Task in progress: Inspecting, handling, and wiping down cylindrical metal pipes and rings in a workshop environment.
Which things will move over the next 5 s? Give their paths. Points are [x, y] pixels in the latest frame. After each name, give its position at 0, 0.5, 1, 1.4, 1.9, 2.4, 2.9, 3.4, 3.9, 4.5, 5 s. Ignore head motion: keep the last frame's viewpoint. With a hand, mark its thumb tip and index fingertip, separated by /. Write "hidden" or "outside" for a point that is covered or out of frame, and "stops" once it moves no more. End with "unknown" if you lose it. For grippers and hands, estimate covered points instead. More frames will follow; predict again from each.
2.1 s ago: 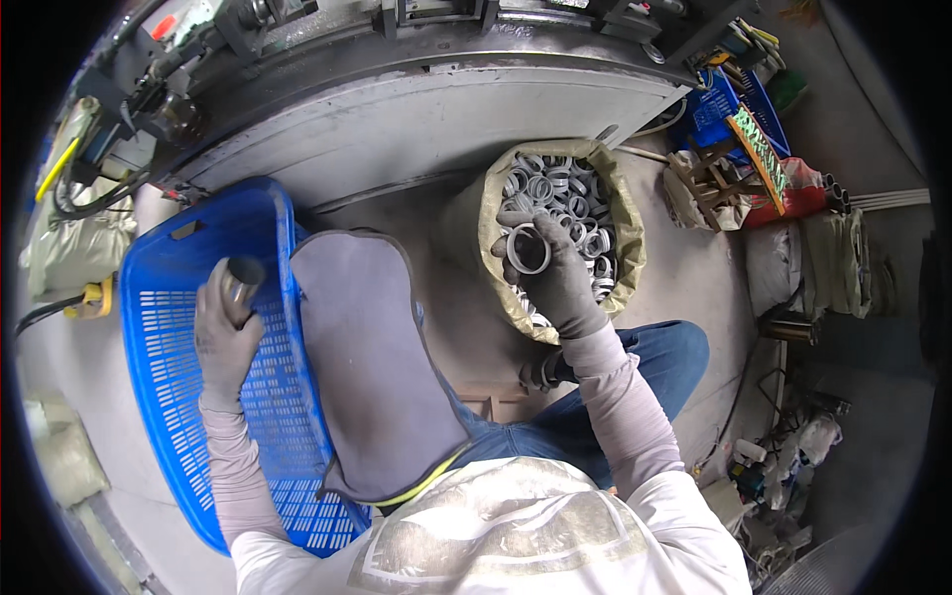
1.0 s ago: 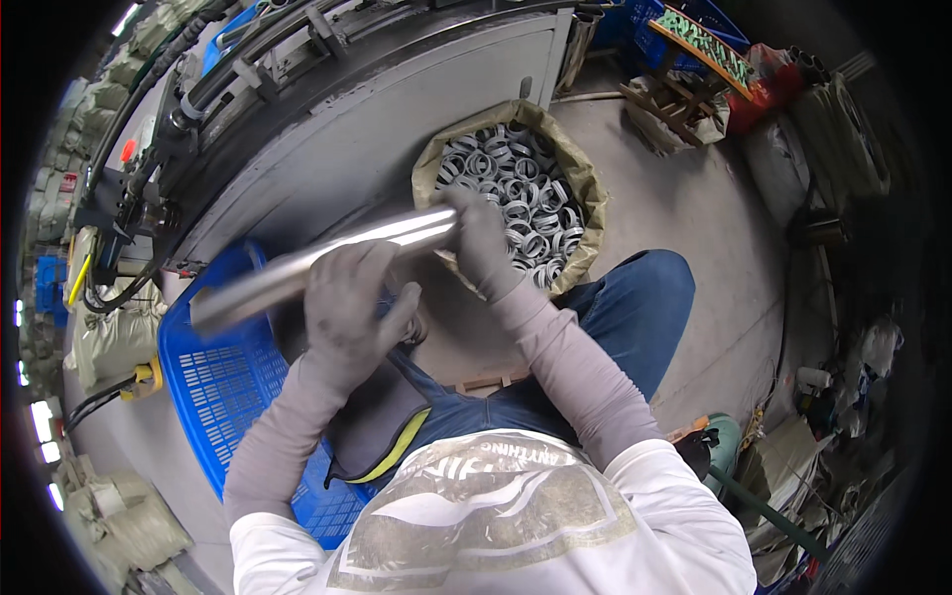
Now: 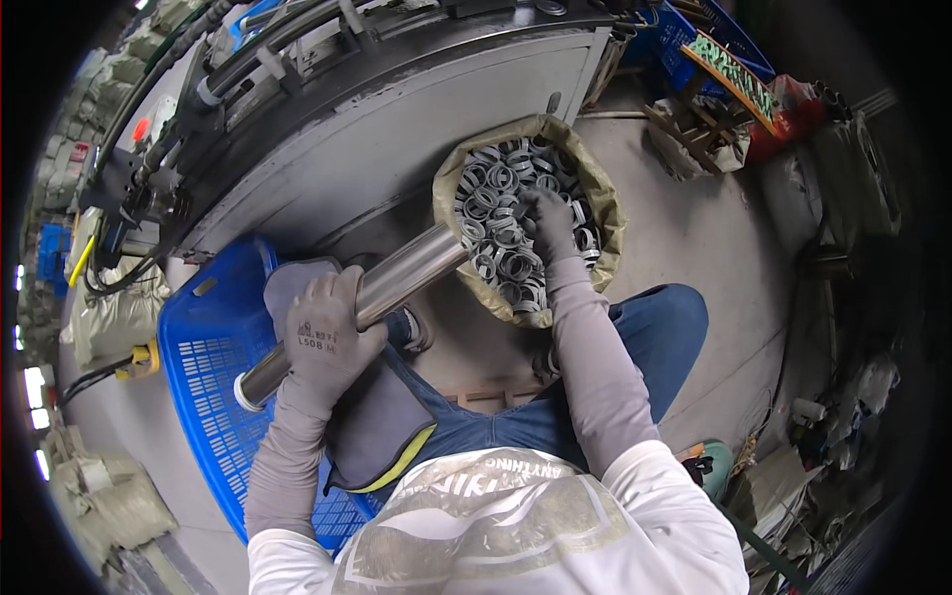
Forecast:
shiny steel pipe: [357, 305] [358, 310] [348, 314] [363, 296] [375, 292] [284, 20] [286, 28] stops
light grey plastic ring: [245, 391] [246, 391] [245, 389] [247, 383] [247, 363] [171, 118] [201, 103] stops
light grey plastic ring: hidden [476, 242] [462, 251] [486, 226] [515, 231] outside hidden hidden hidden hidden hidden
grey cloth pad with yellow edge: [364, 409] [364, 409] [364, 409] [364, 409] [364, 409] [364, 409] [364, 409] [338, 381] [411, 333] [521, 245] [532, 257]
left hand: [372, 324]/[359, 275] [377, 326]/[361, 277] [388, 327]/[366, 287] [369, 327]/[351, 278] [387, 316]/[377, 270] [296, 34]/outside [311, 91]/[296, 44] [289, 346]/[290, 344] [400, 206]/[386, 193] [496, 195]/[480, 185] [452, 192]/[411, 188]
right hand: [521, 197]/[524, 191] [463, 226]/[447, 208] [463, 221]/[442, 229] [494, 186]/[469, 188] [592, 193]/[585, 180] [592, 193]/[583, 184] [571, 200]/[561, 195] [412, 439]/[388, 385] [501, 370]/[483, 356] [572, 312]/[562, 289] [566, 162]/[585, 141]

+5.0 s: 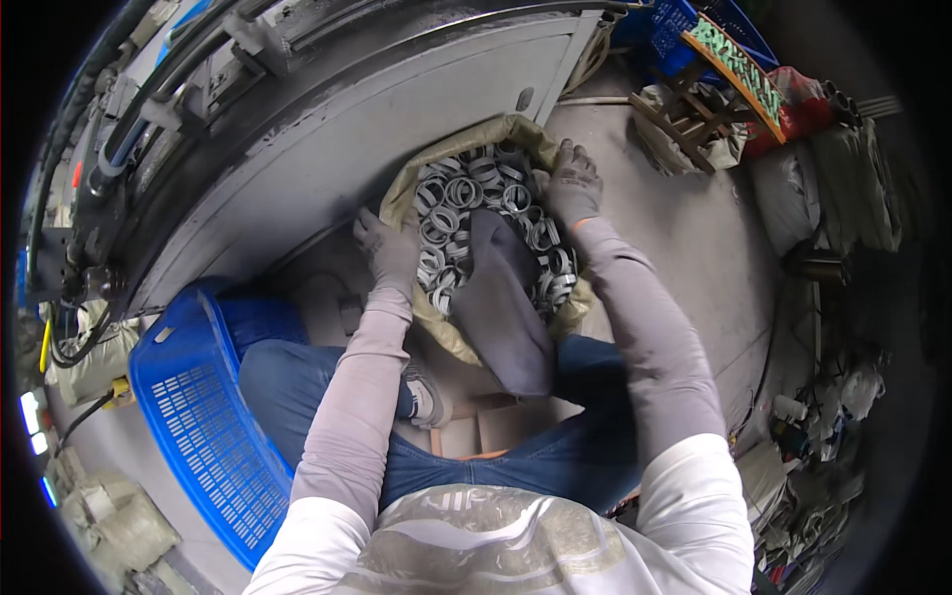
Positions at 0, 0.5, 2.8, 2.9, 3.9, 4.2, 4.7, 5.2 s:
grey cloth pad with yellow edge: [501, 305] [501, 305] [501, 305] [492, 272] [498, 290] stops
olive woven sack of rings: [483, 238] [471, 229] [465, 238] [486, 239] [474, 242] [468, 231] [446, 215] [485, 242]
left hand: [408, 212]/[363, 207] [391, 201]/[389, 209] [379, 287]/[374, 291] [384, 285]/[397, 286] [469, 335]/[465, 333] [471, 323]/[471, 329] [402, 342]/[395, 336] [395, 287]/[396, 287]
right hand: [542, 171]/[565, 145] [552, 162]/[550, 152] [526, 230]/[545, 208] [498, 288]/[510, 267] [578, 295]/[578, 297] [539, 305]/[550, 305] [562, 283]/[555, 276] [588, 229]/[587, 223]

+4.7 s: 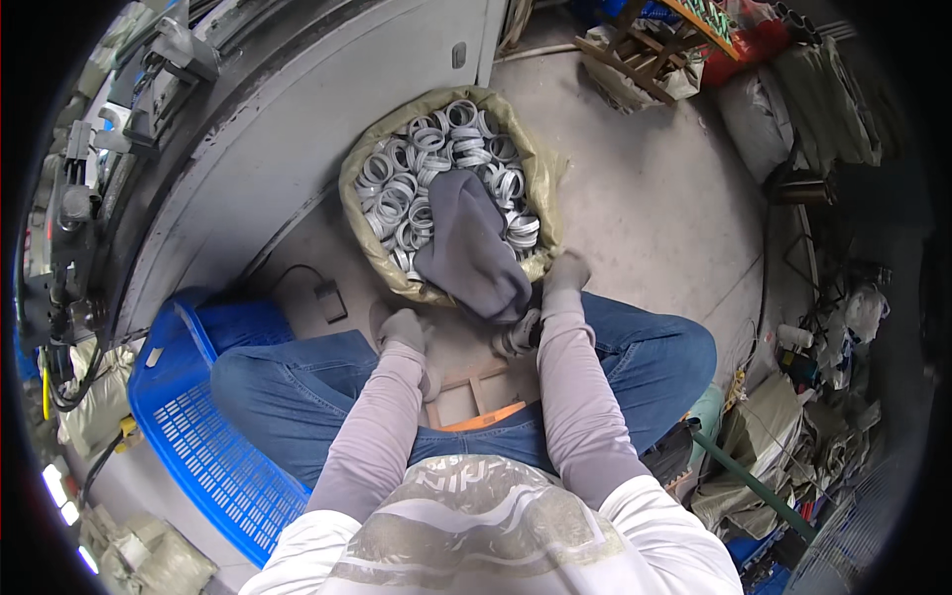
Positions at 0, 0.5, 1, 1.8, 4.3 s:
olive woven sack of rings: [451, 198] [488, 215] [494, 210] stops
left hand: [419, 324]/[412, 319] [405, 267]/[407, 267] [408, 238]/[406, 238] [404, 184]/[407, 183] [450, 313]/[460, 310]
right hand: [564, 248]/[558, 243] [585, 195]/[584, 190] [585, 161]/[586, 160] [520, 121]/[515, 122] [601, 255]/[597, 258]

